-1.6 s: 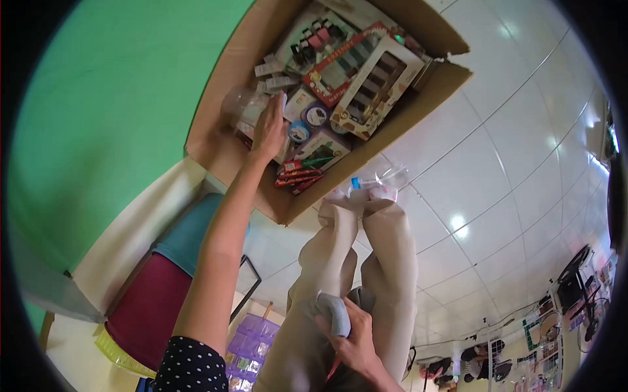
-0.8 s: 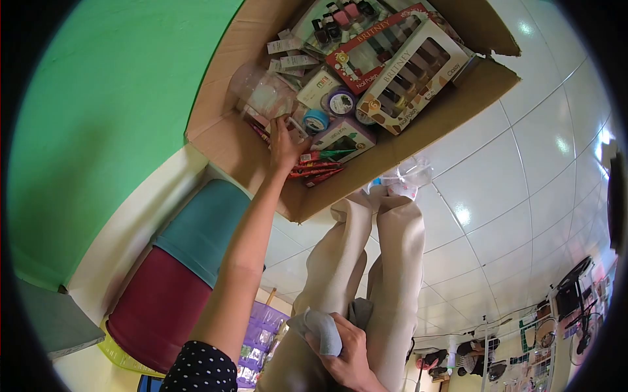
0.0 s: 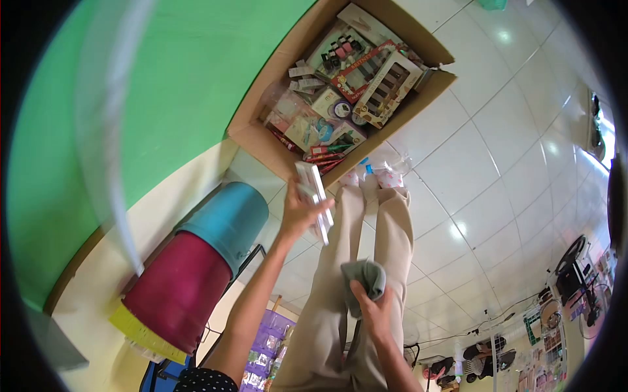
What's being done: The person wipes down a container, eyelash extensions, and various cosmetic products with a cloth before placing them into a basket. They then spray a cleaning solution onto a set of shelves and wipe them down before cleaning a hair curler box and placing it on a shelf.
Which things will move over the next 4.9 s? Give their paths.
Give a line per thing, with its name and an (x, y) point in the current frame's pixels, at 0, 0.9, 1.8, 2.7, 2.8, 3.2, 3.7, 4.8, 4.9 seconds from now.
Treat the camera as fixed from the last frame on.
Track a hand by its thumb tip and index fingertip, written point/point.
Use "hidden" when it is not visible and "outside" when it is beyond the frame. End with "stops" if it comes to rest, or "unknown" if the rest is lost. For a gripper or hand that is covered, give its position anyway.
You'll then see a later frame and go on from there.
gray cloth: (364, 281) hidden outside outside outside (136, 358) (140, 353) outside outside
white and pink eyelash box: (308, 201) hidden hidden outside outside (143, 362) (148, 357) stops
white and pink eyelash box: (317, 196) hidden hidden outside outside outside outside outside outside

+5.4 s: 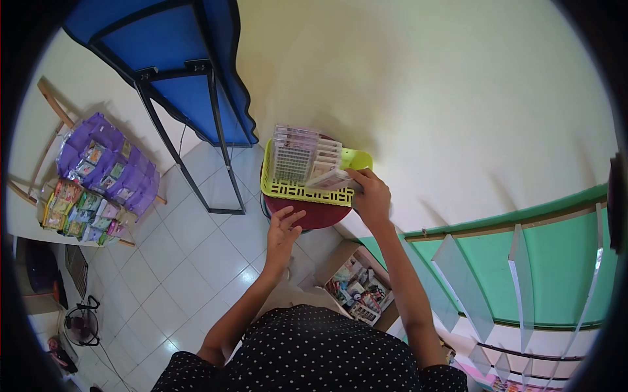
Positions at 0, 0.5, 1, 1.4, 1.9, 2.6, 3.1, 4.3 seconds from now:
gray cloth: (355, 185) (342, 183) (342, 214) (340, 214) (342, 215) (342, 214) (342, 215) (336, 208)
white and pink eyelash box: (332, 178) (322, 179) (324, 182) (323, 182) (321, 184) (320, 184) (318, 184) (325, 177)
left hand: (301, 227)/(292, 207) (294, 216)/(286, 198) (279, 167)/(254, 144) (284, 156)/(274, 128) (282, 159)/(275, 129) (295, 171)/(303, 134) (296, 155)/(304, 144) (294, 151)/(305, 144)
right hand: (358, 188)/(348, 171) (339, 186)/(340, 164) (326, 196)/(340, 168) (322, 194)/(337, 165) (321, 196)/(334, 167) (322, 197)/(339, 165) (322, 196)/(335, 169) (331, 186)/(339, 165)

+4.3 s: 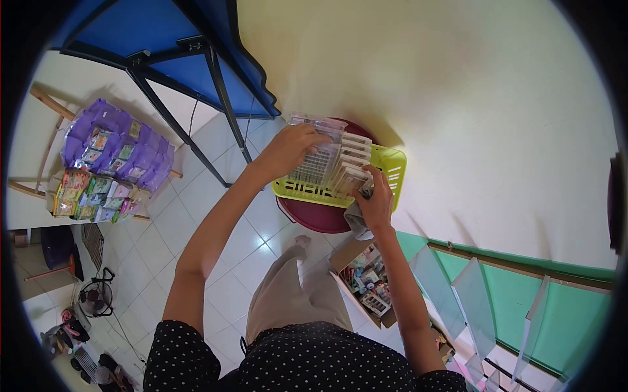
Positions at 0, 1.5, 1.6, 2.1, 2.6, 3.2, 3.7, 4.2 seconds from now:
gray cloth: (357, 220) (355, 218) (354, 219) (354, 218) (354, 219) (356, 222) (367, 220) (382, 255)
left hand: (312, 149)/(326, 140) (302, 138)/(311, 125) (304, 134)/(312, 124) (303, 141)/(315, 131) (312, 124)/(325, 120) (290, 140)/(293, 122) (302, 199)/(293, 172) (366, 263)/(367, 248)
right hand: (354, 191)/(367, 169) (353, 192)/(366, 168) (353, 192)/(366, 167) (352, 192)/(365, 167) (352, 192)/(365, 167) (349, 196)/(374, 168) (346, 202)/(364, 157) (397, 252)/(410, 228)

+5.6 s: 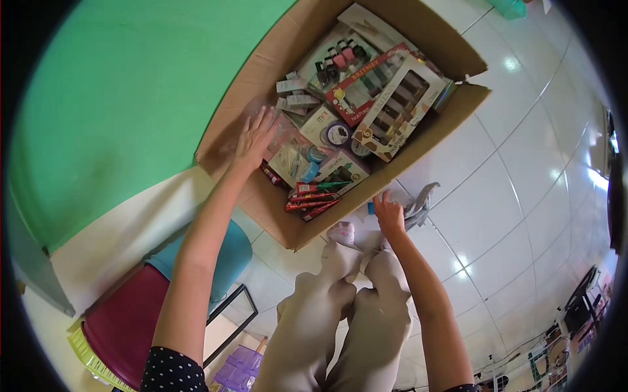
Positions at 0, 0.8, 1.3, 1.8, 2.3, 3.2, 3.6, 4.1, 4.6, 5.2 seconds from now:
clear plastic jar: (263, 124) outside hidden hidden hidden hidden hidden hidden hidden hidden
left hand: (257, 143)/(278, 116) outside unknown

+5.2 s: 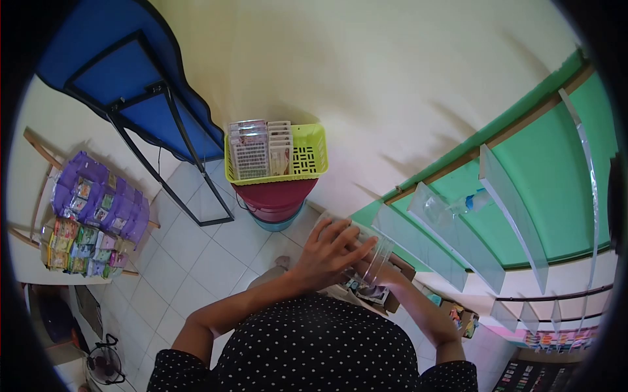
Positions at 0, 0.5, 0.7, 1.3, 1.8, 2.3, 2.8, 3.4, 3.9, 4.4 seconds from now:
gray cloth: (343, 245) (364, 267) (359, 268) (376, 252) (360, 259) (348, 260) (350, 257) (362, 313) (358, 306) (354, 303)
clear plastic jar: (355, 249) (360, 254) (364, 253) (371, 263) (359, 263) (352, 274) (351, 273) (351, 286) (348, 284) (344, 283)
left hand: (353, 265)/(376, 243) (359, 266)/(379, 256) (365, 268)/(386, 265) (365, 282)/(384, 288) (362, 283)/(386, 279) (362, 291)/(379, 281) (369, 291)/(379, 281) (350, 307)/(375, 278) (348, 306)/(373, 275) (345, 306)/(371, 271)
right hand: (348, 262)/(342, 240) (388, 252)/(365, 243) (374, 247)/(358, 236) (370, 255)/(347, 246) (357, 244)/(336, 234) (355, 252)/(332, 244) (358, 261)/(335, 254) (362, 311)/(348, 300) (400, 287)/(351, 285) (392, 285)/(353, 272)

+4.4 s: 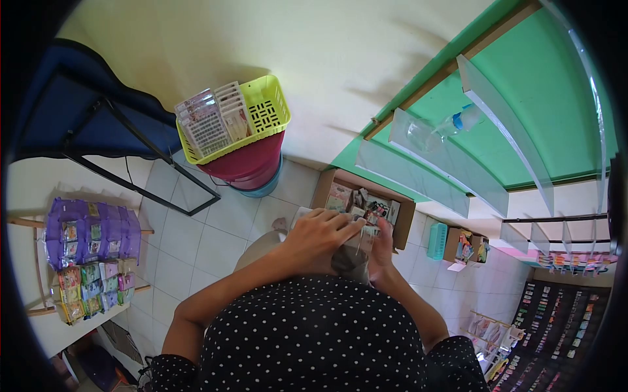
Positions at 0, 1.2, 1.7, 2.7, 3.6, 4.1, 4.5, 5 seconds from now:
gray cloth: (350, 260) (333, 142) (331, 128) (457, 222) (357, 242) (375, 264) (369, 258) (406, 247)
clear plastic jar: (334, 240) (310, 191) (296, 175) (353, 226) (339, 237) (343, 239) stops
left hand: (341, 265)/(360, 219) (304, 173)/(304, 148) (294, 157)/(276, 124) (372, 257)/(330, 227) (352, 263)/(379, 228) (351, 262)/(383, 229) (355, 261)/(387, 233) (352, 252)/(383, 235)
right hand: (388, 231)/(341, 225) (342, 204)/(335, 180) (333, 239)/(329, 173) (500, 212)/(467, 193) (351, 252)/(334, 232) (371, 265)/(348, 251) (377, 228)/(347, 222) (403, 236)/(399, 217)

